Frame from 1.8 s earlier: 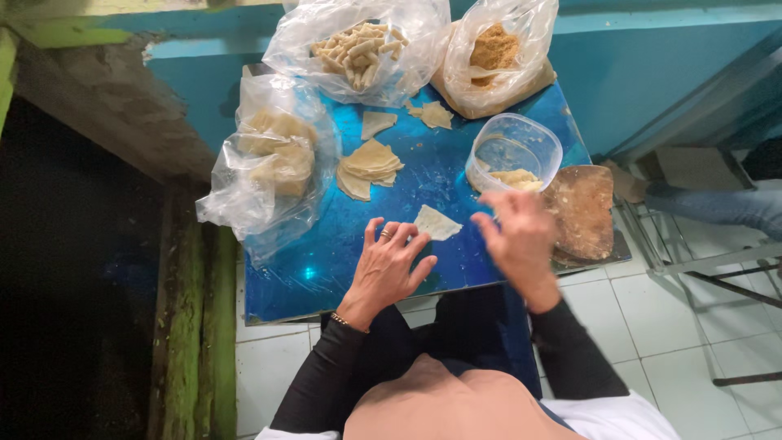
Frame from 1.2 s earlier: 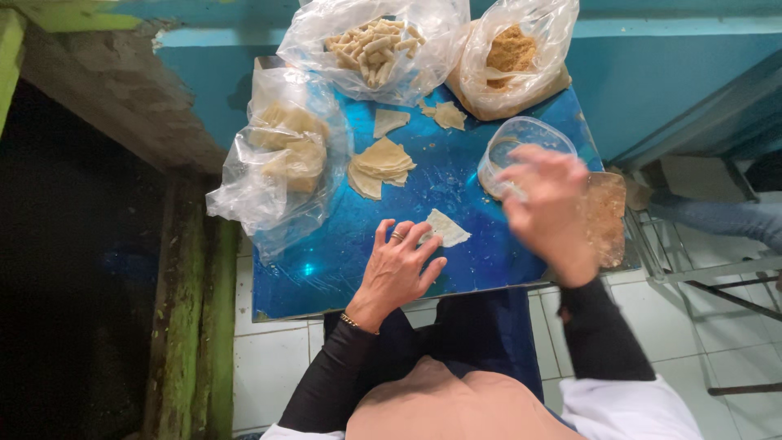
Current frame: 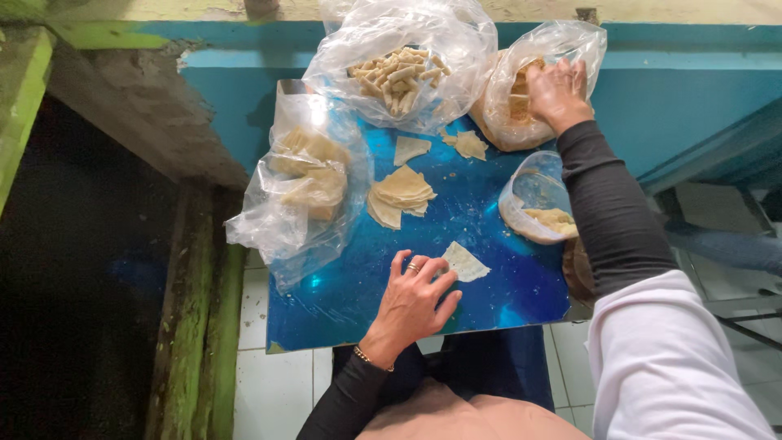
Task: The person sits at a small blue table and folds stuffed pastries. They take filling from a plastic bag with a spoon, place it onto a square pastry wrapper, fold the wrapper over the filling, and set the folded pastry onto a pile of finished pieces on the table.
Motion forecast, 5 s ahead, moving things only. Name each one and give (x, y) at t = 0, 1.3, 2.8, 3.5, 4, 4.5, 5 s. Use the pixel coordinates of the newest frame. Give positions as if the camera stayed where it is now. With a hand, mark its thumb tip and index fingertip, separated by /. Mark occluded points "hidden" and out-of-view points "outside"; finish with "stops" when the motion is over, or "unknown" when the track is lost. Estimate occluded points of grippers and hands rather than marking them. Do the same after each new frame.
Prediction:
pale pastry wrapper: (464, 263) (464, 263) (464, 263) (455, 260) (450, 256) stops
small plastic spoon: (527, 97) (485, 253) (527, 98) stops
left hand: (457, 294)/(453, 279) (447, 281)/(457, 255) (434, 273)/(429, 270) (452, 277)/(445, 261) (443, 267)/(440, 268) (436, 257)/(431, 251) (437, 255)/(434, 256)
right hand: (538, 89)/(536, 82) (511, 254)/(499, 244) (483, 253)/(486, 253) (459, 272)/(468, 258) (456, 274)/(453, 265) (457, 268)/(452, 262) (452, 259)/(454, 251)

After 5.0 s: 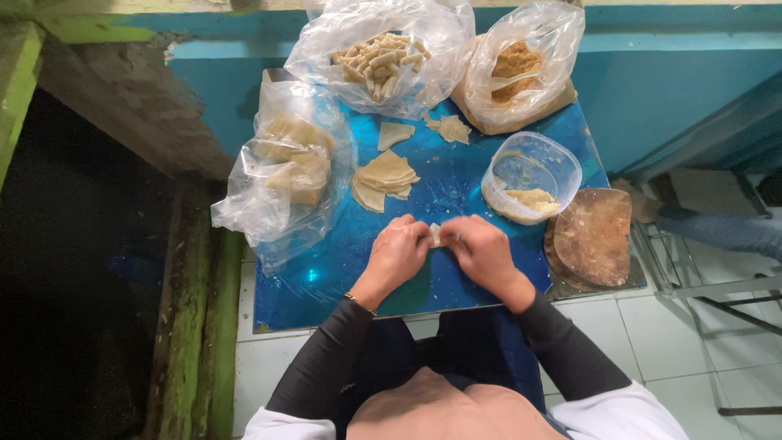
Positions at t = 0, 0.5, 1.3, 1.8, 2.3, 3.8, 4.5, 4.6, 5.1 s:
pale pastry wrapper: (435, 236) (440, 233) (433, 223) (423, 90) hidden hidden hidden hidden hidden
pale pastry wrapper: (393, 134) (393, 134) (393, 134) (393, 134) (390, 134) (442, 249) stops
left hand: (429, 238)/(426, 239) (433, 236)/(430, 237) (429, 227)/(427, 223) (422, 216)/(416, 225) (410, 213)/(403, 221) (432, 244)/(434, 241) (423, 264)/(427, 261) (422, 265)/(428, 262) (425, 270)/(432, 261)
right hand: (442, 241)/(444, 233) (442, 235)/(447, 226) (440, 234)/(439, 217) (437, 102)/(421, 91) (400, 133)/(401, 129) (528, 221)/(518, 205) (464, 243)/(435, 226) (469, 237)/(445, 218) (524, 172)/(514, 165)

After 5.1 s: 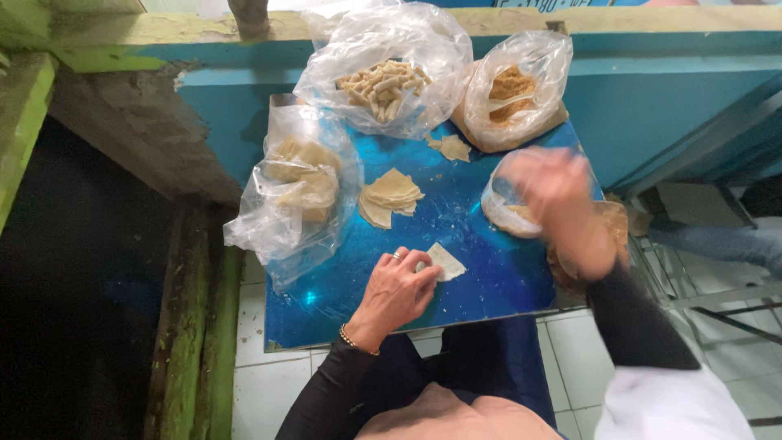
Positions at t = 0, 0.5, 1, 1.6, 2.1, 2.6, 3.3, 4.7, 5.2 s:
small plastic spoon: (510, 101) (505, 100) (519, 105) (476, 231) (460, 251) (465, 249) hidden hidden hidden
left hand: (430, 284)/(437, 274) (436, 289)/(434, 282) (437, 284)/(436, 274) (424, 266)/(430, 248) (433, 285)/(445, 265) (437, 287)/(444, 272) (427, 282)/(419, 276) (422, 270)/(418, 269) (419, 269)/(413, 267)
right hand: (522, 186)/(512, 180) (516, 82)/(514, 81) (531, 94)/(529, 97) (500, 224)/(493, 222) (478, 253)/(474, 246) (486, 248)/(481, 240) (522, 98)/(526, 80) (452, 272)/(447, 264) (451, 276)/(447, 266)

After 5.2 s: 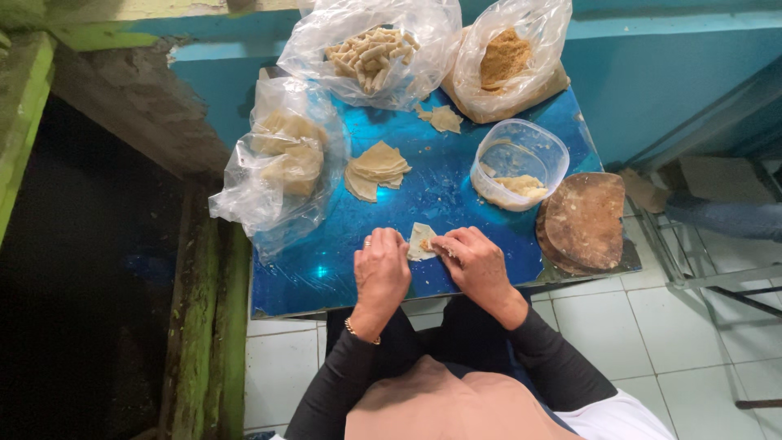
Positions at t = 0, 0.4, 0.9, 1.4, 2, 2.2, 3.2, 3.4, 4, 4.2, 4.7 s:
pale pastry wrapper: (422, 242) (422, 240) (421, 240) (421, 235) (419, 233) (418, 232) (414, 227) (416, 224) (415, 217) (414, 216) (386, 79)
left hand: (408, 244)/(402, 242) (409, 243)/(402, 244) (414, 245)/(406, 240) (416, 254)/(419, 252) (412, 232)/(406, 227) (419, 248)/(416, 243) (410, 226)/(405, 223) (409, 227)/(408, 227) (412, 219)/(408, 219) (412, 217)/(409, 220) (388, 222)/(392, 192)
right hand: (439, 251)/(435, 241) (440, 252)/(436, 243) (432, 249)/(432, 242) (429, 253)/(431, 245) (429, 256)/(427, 243) (423, 237)/(426, 232) (419, 235)/(419, 227) (423, 228)/(419, 221) (422, 226)/(418, 212) (419, 227)/(416, 215) (394, 86)/(393, 81)

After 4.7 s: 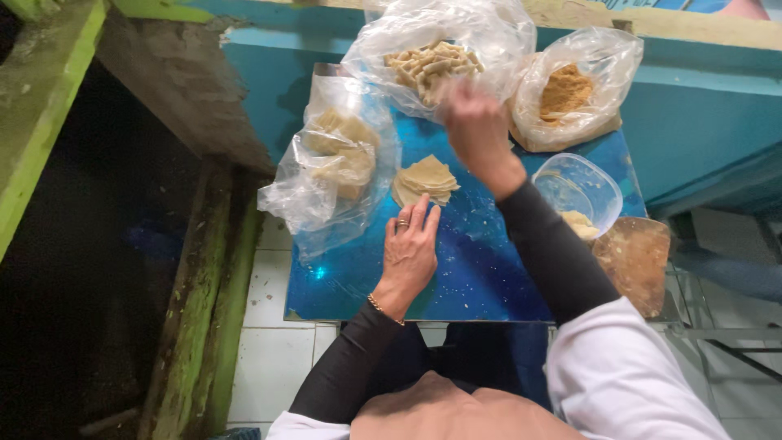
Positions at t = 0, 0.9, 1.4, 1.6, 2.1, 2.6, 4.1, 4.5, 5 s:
pale pastry wrapper: hidden (428, 171) (465, 246) (471, 252) (474, 255) stops
left hand: (425, 236)/(434, 206) (425, 221)/(428, 195) (433, 237)/(441, 225) (457, 275)/(459, 261) (458, 278)/(459, 262) (456, 277)/(458, 265) (457, 278)/(455, 270) (457, 278)/(461, 264) (460, 284)/(459, 269)
right hand: (451, 101)/(451, 96) (440, 160)/(440, 159) (479, 270)/(475, 263) (494, 269)/(482, 251) (586, 244)/(583, 233) (585, 240)/(595, 228) (496, 257)/(471, 237) (540, 195)/(524, 185) (558, 124)/(564, 112)

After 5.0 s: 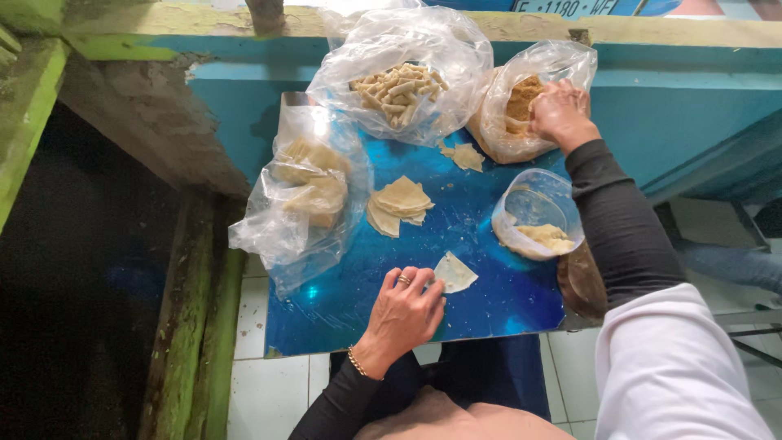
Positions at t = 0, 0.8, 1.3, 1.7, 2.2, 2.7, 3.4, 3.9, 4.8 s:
small plastic spoon: (529, 122) (518, 123) (543, 113) (532, 170) (476, 267) (476, 266) (548, 114) (530, 122) (530, 122)
left hand: (441, 301)/(439, 286) (440, 299)/(436, 290) (436, 299)/(439, 283) (434, 294)/(433, 287) (426, 277)/(433, 266) (440, 291)/(451, 271) (426, 286)/(422, 280) (431, 280)/(421, 276) (445, 279)/(441, 275)
right hand: (526, 132)/(531, 121) (521, 117)/(511, 117) (568, 106)/(564, 107) (565, 166)/(554, 165) (495, 260)/(488, 254) (495, 261)/(486, 253) (562, 92)/(564, 94) (471, 277)/(481, 271) (457, 286)/(461, 271)

